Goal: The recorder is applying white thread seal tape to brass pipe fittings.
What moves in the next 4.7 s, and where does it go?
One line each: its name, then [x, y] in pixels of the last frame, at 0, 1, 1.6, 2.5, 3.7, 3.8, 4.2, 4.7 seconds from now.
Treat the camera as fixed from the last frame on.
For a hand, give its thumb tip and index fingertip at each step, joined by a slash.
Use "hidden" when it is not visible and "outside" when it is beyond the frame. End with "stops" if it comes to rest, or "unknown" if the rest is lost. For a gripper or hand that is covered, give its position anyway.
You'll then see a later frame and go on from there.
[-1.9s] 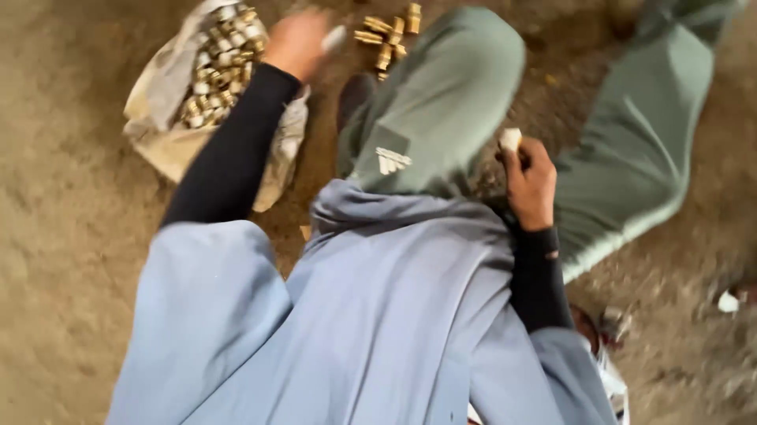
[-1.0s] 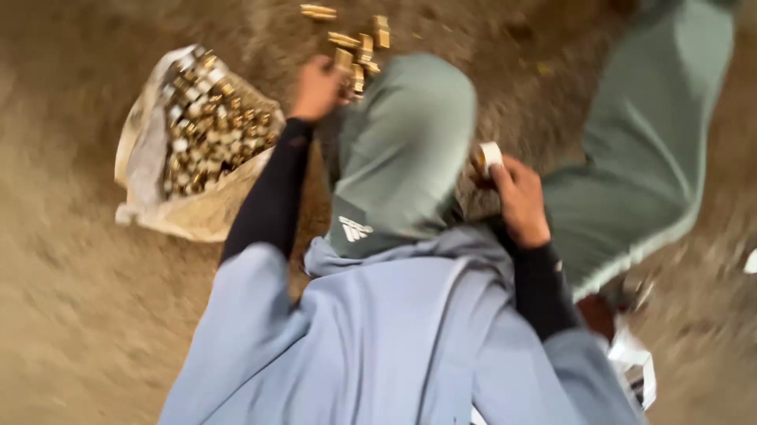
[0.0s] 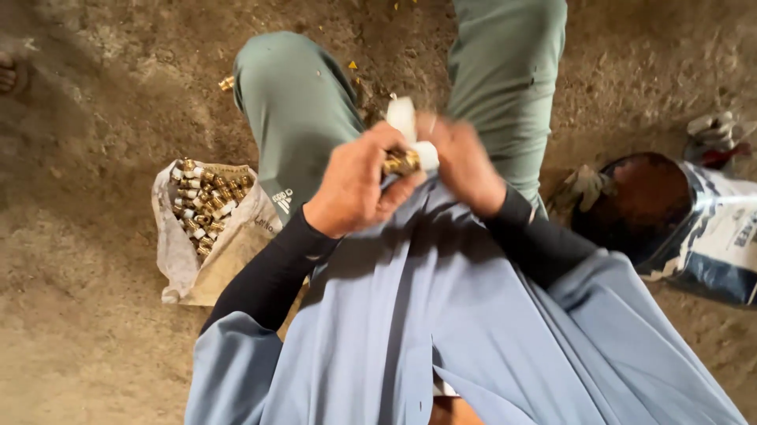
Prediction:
white thread seal tape roll: [401, 118] [381, 114] [382, 103] [392, 68] [400, 89] [410, 135] [405, 161] [421, 140]
brass pipe fitting: [409, 159] [381, 152] [378, 143] hidden hidden hidden hidden hidden
brass pipe fitting: [226, 83] [226, 83] [226, 83] hidden [378, 117] [375, 110] [380, 134] [378, 165]
left hand: [419, 171]/[404, 141] [382, 149]/[369, 135] [384, 153]/[372, 117] [232, 175]/[222, 171] [400, 134]/[392, 86] [397, 125]/[391, 92] [399, 151]/[386, 120] [392, 149]/[377, 133]
right hand: [429, 131]/[409, 137] [405, 134]/[388, 142] [394, 132]/[389, 116] [395, 70]/[399, 72] [410, 132]/[396, 113] [415, 141]/[407, 133] [422, 164]/[412, 157] [429, 160]/[408, 157]

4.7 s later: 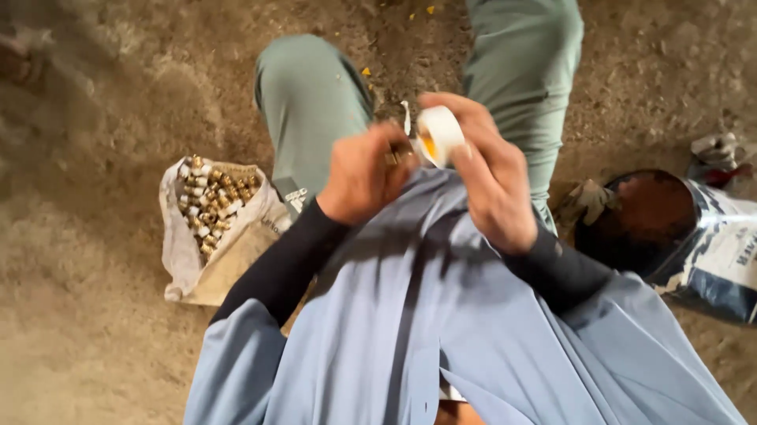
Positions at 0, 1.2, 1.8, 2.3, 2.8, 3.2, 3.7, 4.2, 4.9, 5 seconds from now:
white thread seal tape roll: [438, 135] [408, 91] [409, 81] [390, 96] [398, 81] [431, 138] [437, 158] [405, 128] [407, 122] [406, 118]
brass pipe fitting: [399, 155] [405, 134] hidden hidden hidden hidden hidden hidden hidden hidden
brass pipe fitting: [263, 86] [263, 86] [263, 86] [268, 84] [279, 80] [408, 110] [398, 126] [402, 157] [399, 154] [387, 145]
left hand: [407, 144]/[393, 127] [411, 158]/[418, 123] [237, 207]/[230, 203] [284, 102]/[278, 97] [279, 94]/[273, 61] [422, 127]/[411, 97] [413, 145]/[399, 123] [401, 148]/[394, 135] [403, 148]/[391, 134] [403, 149]/[388, 127]
right hand: [445, 154]/[424, 151] [421, 107]/[419, 95] [408, 90]/[413, 90] [392, 97]/[397, 96] [396, 106]/[391, 92] [439, 147]/[430, 139] [434, 170]/[417, 168] [438, 151]/[413, 150] [429, 137]/[406, 138] [415, 153]/[406, 141]

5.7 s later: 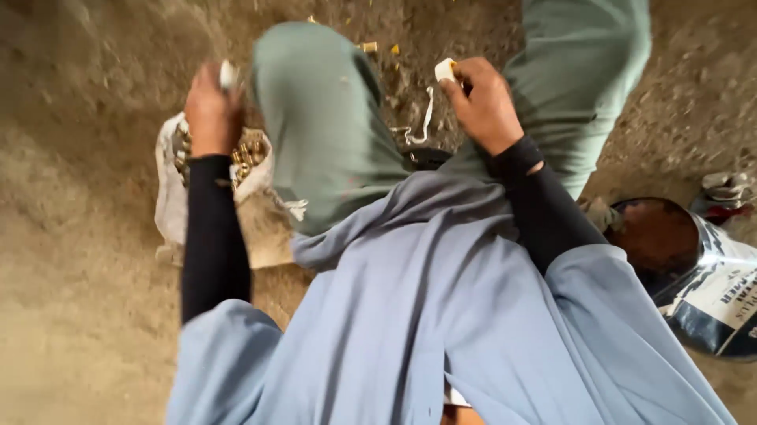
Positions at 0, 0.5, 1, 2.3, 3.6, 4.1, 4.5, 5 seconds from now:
white thread seal tape roll: [446, 72] [423, 80] [422, 79] [492, 181] [451, 176] [456, 125] [451, 71] [424, 65]
brass pipe fitting: hidden hidden hidden [440, 150] [428, 139] [441, 162] [309, 53] hidden
left hand: [240, 92]/[221, 87] [290, 109]/[286, 99] [336, 80]/[333, 73] [454, 167]/[450, 132] [439, 149]/[434, 139] [443, 179]/[448, 140] [313, 84]/[307, 55] [245, 148]/[237, 148]
right hand: [443, 84]/[453, 74] [422, 90]/[427, 81] [421, 88]/[428, 80] [494, 194]/[472, 186] [467, 181]/[447, 179] [457, 148]/[455, 131] [449, 87]/[460, 77] [423, 75]/[429, 66]

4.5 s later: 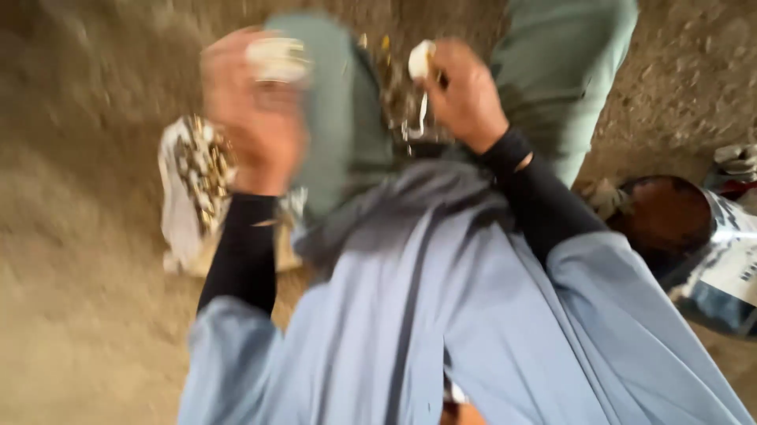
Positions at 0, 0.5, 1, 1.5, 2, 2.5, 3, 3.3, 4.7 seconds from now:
white thread seal tape roll: [422, 60] [397, 59] [400, 54] [418, 76] [470, 165] [465, 151] [436, 173] [433, 166] [443, 64]
brass pipe fitting: hidden hidden hidden [320, 97] [425, 124] [424, 170] [407, 133] [408, 131] hidden
left hand: [284, 90]/[273, 61] [241, 163]/[234, 164] [272, 65]/[262, 57] [306, 97]/[311, 83] [444, 145]/[433, 109] [438, 169]/[431, 149] [418, 140]/[405, 128] [420, 136]/[406, 124] [258, 186]/[248, 187]
right hand: [422, 77]/[432, 66] [396, 69]/[402, 59] [401, 68]/[407, 59] [414, 106]/[410, 87] [471, 166]/[453, 165] [474, 167]/[449, 163] [452, 171]/[433, 167] [449, 163]/[427, 160] [441, 72]/[445, 74]

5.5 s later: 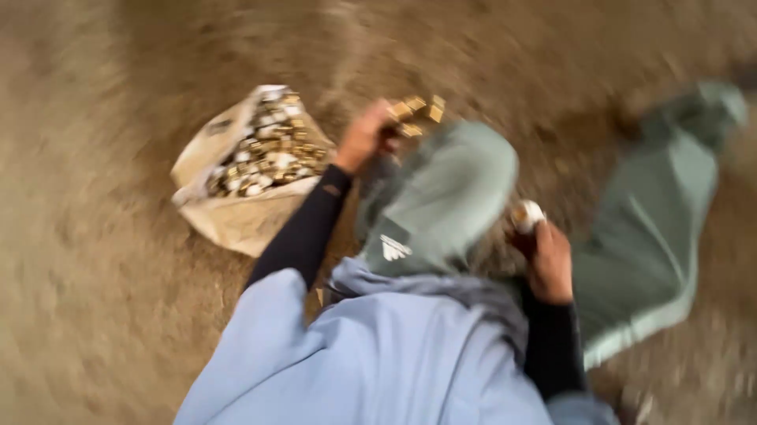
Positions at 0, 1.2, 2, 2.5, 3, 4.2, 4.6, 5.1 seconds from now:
white thread seal tape roll: [526, 216] [572, 342] [540, 291] [547, 286] [550, 208] [500, 203] [525, 208] [538, 239]
brass pipe fitting: [396, 113] [532, 323] [551, 331] [541, 312] [528, 362] hidden hidden hidden
brass pipe fitting: [410, 130] [410, 130] [410, 130] [410, 130] [410, 130] [410, 130] [393, 118] [452, 189]
left hand: [387, 112]/[399, 110] [534, 311]/[542, 299] [549, 325]/[553, 313] [538, 314]/[547, 292] [503, 314]/[542, 318] [399, 141]/[398, 131] [384, 108]/[407, 108] [524, 290]/[543, 266]
right hand: [543, 220]/[522, 216] [569, 352]/[547, 332] [550, 323]/[527, 306] [529, 307]/[532, 294] [541, 220]/[546, 218] [502, 207]/[502, 207] [543, 211]/[520, 205] [545, 283]/[512, 260]

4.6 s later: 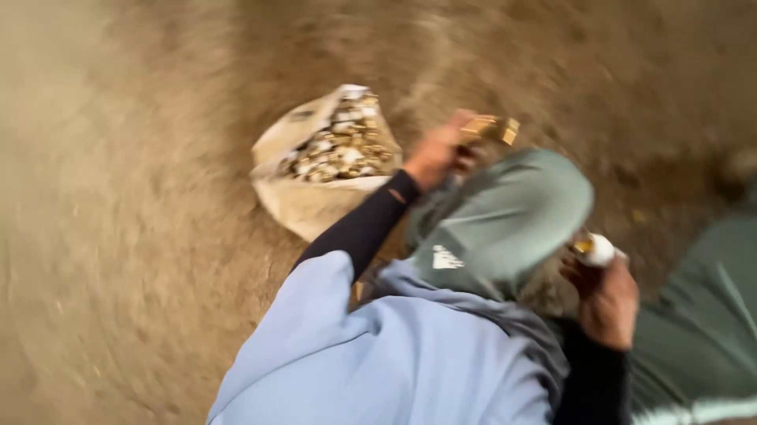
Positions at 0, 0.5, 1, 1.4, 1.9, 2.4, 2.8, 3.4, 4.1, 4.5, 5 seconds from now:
white thread seal tape roll: [594, 249] [604, 284] [616, 327] [571, 351] [617, 324] [598, 316] [628, 277] [595, 255] [585, 247] [605, 295] [637, 388]
brass pipe fitting: [471, 133] [525, 212] [598, 318] [592, 306] [582, 340] [576, 315] outside hidden hidden hidden hidden
brass pipe fitting: [485, 122] [485, 122] [485, 122] [485, 122] [485, 122] [485, 122] [485, 122] [485, 122] [485, 111] [587, 345] [604, 354]
left hand: [466, 122]/[488, 125] [579, 332]/[607, 312] [590, 358]/[614, 332] [596, 334]/[596, 317] [596, 363]/[601, 340] [593, 343]/[594, 318] [586, 400]/[620, 396] [422, 145]/[418, 138] [476, 107]/[479, 122] [575, 340]/[629, 302] [590, 351]/[621, 331]
right hand: [614, 256]/[588, 244] [606, 329]/[571, 298] [588, 347]/[585, 340] [581, 370]/[577, 344] [606, 369]/[612, 341] [577, 334]/[564, 322] [622, 289]/[633, 283] [596, 260]/[592, 259] [597, 253]/[577, 250] [582, 307]/[595, 291] [649, 405]/[633, 370]

